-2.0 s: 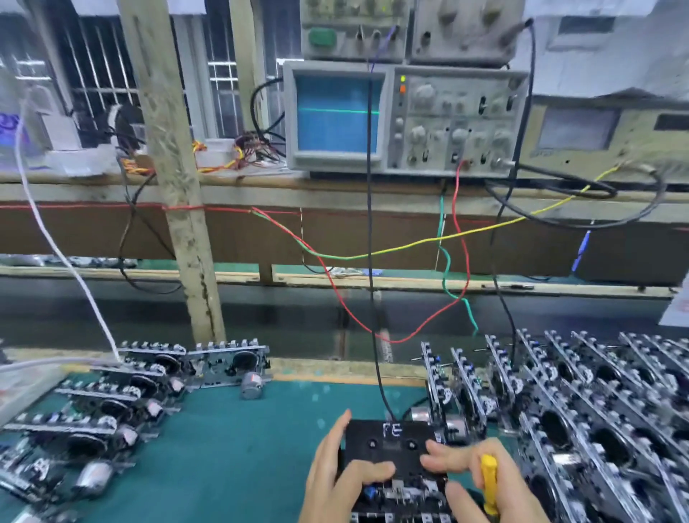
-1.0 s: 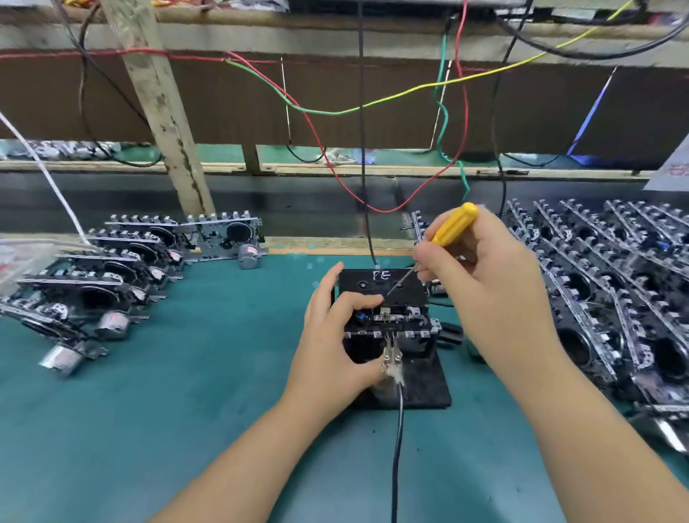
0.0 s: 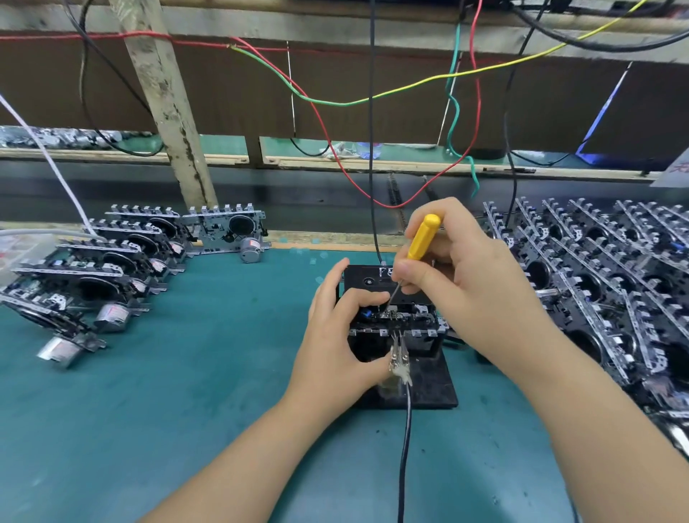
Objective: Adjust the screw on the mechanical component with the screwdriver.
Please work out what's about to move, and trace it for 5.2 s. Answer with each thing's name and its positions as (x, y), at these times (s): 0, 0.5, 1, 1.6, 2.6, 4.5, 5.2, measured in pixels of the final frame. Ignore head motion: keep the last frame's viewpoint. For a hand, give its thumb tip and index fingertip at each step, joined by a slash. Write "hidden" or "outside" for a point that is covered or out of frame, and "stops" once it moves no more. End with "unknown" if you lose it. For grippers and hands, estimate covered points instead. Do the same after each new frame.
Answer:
yellow-handled screwdriver: (418, 248) (414, 234) (417, 235) (423, 236) (418, 237) (470, 241) (466, 313)
black cassette marked FE: (379, 285) (379, 286) (386, 287) (385, 287) (387, 287) (411, 275) (413, 291)
metal test probe with black cable: (399, 360) (400, 360) (400, 360) (401, 361) (400, 360) (391, 352) (385, 359)
right hand: (397, 264)/(410, 241) (391, 245)/(399, 212) (405, 242)/(404, 219) (412, 246)/(413, 223) (396, 246)/(405, 224) (449, 231)/(429, 254) (422, 339)/(431, 293)

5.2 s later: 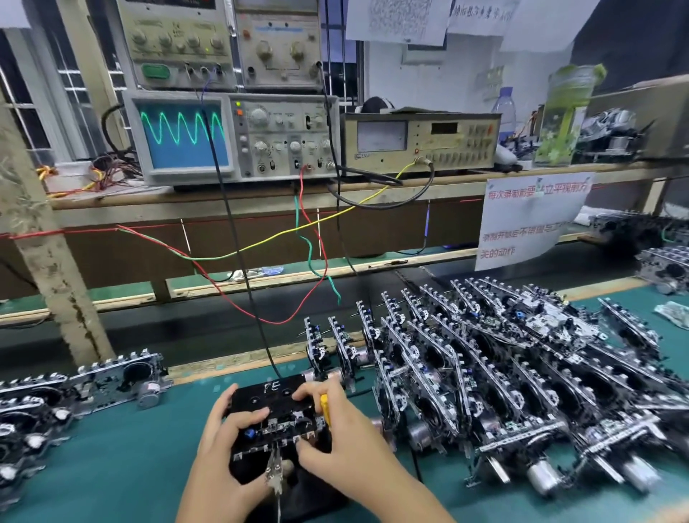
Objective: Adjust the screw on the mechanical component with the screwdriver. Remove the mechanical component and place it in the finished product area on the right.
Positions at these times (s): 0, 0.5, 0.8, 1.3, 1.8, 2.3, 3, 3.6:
yellow-handled screwdriver: (325, 409) (329, 410) (330, 412) (330, 413) (330, 414) (326, 408) (302, 421) (447, 289)
black cassette marked FE: (273, 403) (272, 403) (272, 403) (272, 403) (272, 403) (282, 399) (198, 465) (182, 465)
metal cassette deck mechanism: (278, 434) (278, 433) (278, 433) (278, 432) (277, 430) (285, 426) (264, 420) (384, 302)
metal test probe with black cable: (274, 472) (273, 471) (274, 471) (274, 472) (276, 490) hidden hidden hidden
left hand: (290, 471)/(276, 417) (290, 472)/(277, 417) (291, 473)/(274, 414) (290, 471)/(272, 411) (272, 485)/(270, 413) (284, 414)/(271, 385) (222, 438)/(223, 417) (374, 322)/(372, 278)
right hand: (294, 443)/(294, 399) (300, 441)/(299, 399) (302, 438)/(301, 407) (300, 441)/(300, 402) (292, 437)/(299, 405) (287, 443)/(300, 366) (284, 432)/(274, 422) (398, 319)/(433, 289)

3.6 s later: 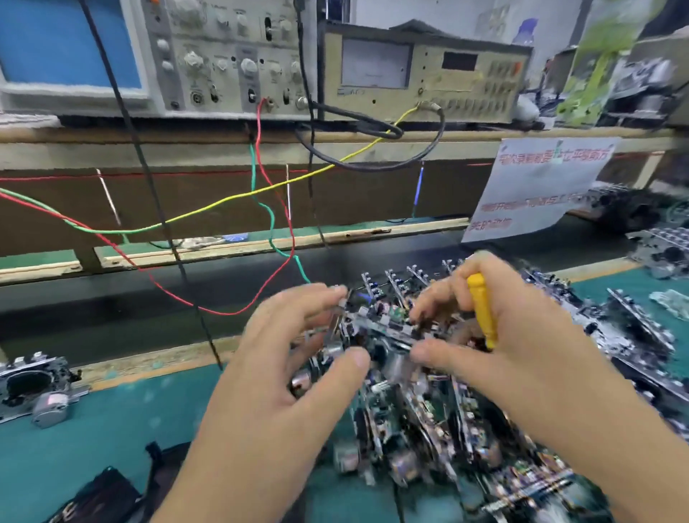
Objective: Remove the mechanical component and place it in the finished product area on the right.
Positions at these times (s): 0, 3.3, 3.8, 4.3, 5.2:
yellow-handled screwdriver: (484, 316) hidden hidden (60, 377) (101, 334)
metal cassette deck mechanism: (30, 388) (30, 388) (30, 388) (37, 384) (65, 381)

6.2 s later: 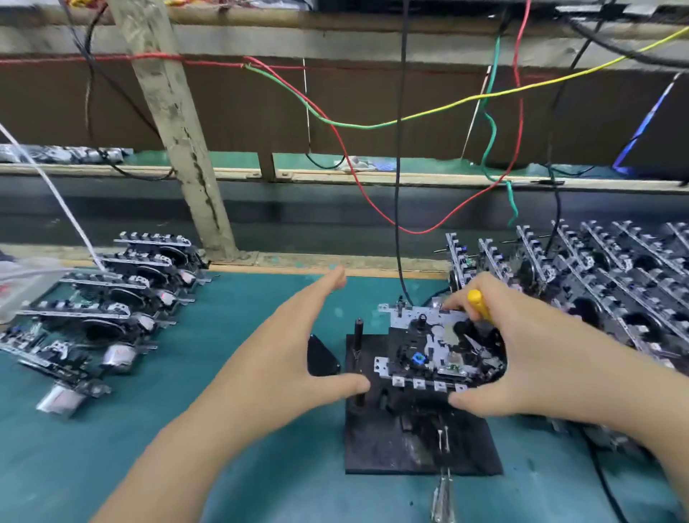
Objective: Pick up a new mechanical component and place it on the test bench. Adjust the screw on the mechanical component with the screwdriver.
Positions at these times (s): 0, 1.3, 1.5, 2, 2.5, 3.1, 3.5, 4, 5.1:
yellow-handled screwdriver: (480, 306) (469, 311) (474, 308) (480, 313) (500, 323) (512, 330) (516, 334) (522, 343) (504, 289)
black cassette marked FE: (321, 357) (321, 357) (321, 357) (322, 289) (434, 331) (433, 331) (425, 336) (423, 333) (425, 339)
metal cassette deck mechanism: (439, 349) (421, 356) (422, 355) (419, 357) (432, 376) stops
metal test probe with black cable: (444, 500) (444, 500) (444, 500) (444, 500) (444, 500) (444, 500) (444, 500) (441, 434) (442, 432)
left hand: (375, 391)/(349, 262) (377, 396)/(380, 286) (382, 396)/(382, 290) (329, 326)/(330, 288) (416, 345)/(439, 323) (401, 393)/(432, 335) (426, 461)/(423, 347) (436, 420)/(434, 357) (436, 412)/(429, 350)
right hand: (449, 411)/(465, 349) (470, 399)/(460, 332) (467, 402)/(468, 328) (468, 397)/(483, 332) (458, 345)/(472, 343) (468, 327)/(504, 350) (470, 329)/(507, 356) (479, 335)/(514, 360) (472, 303)/(485, 301)

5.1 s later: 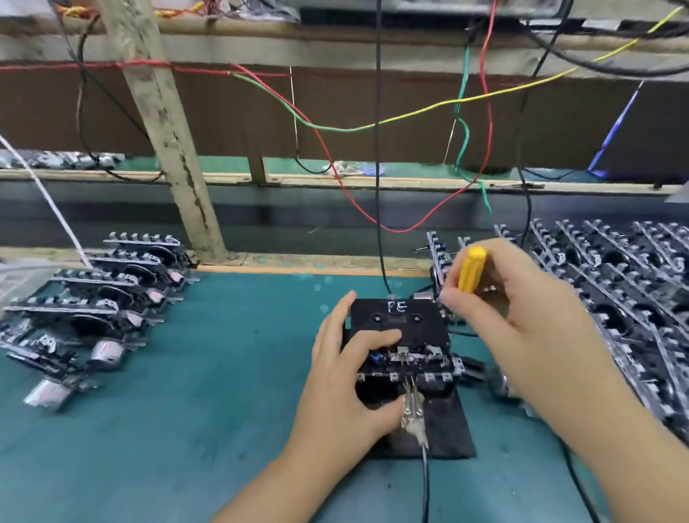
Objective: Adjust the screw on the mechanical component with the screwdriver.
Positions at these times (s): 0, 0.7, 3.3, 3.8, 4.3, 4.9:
yellow-handled screwdriver: (468, 276) (445, 290) hidden hidden (504, 282) (486, 354)
black cassette marked FE: (397, 325) (393, 323) hidden hidden (410, 313) (404, 321)
metal test probe with black cable: (413, 412) (411, 415) hidden hidden (426, 381) (422, 406)
right hand: (440, 291)/(451, 288) (414, 299)/(430, 290) unknown

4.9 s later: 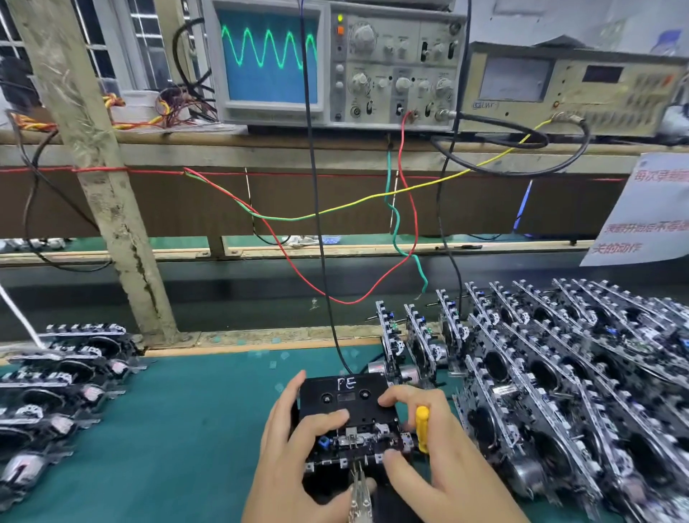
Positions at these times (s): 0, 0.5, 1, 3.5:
black cassette marked FE: (347, 402) (346, 402) (345, 404) (359, 409)
left hand: (376, 491)/(354, 418) (375, 496)/(353, 420) (373, 490)/(354, 418) outside/(370, 422)
right hand: (383, 460)/(382, 402) (384, 481)/(389, 411) (384, 480)/(389, 406) (383, 457)/(389, 399)

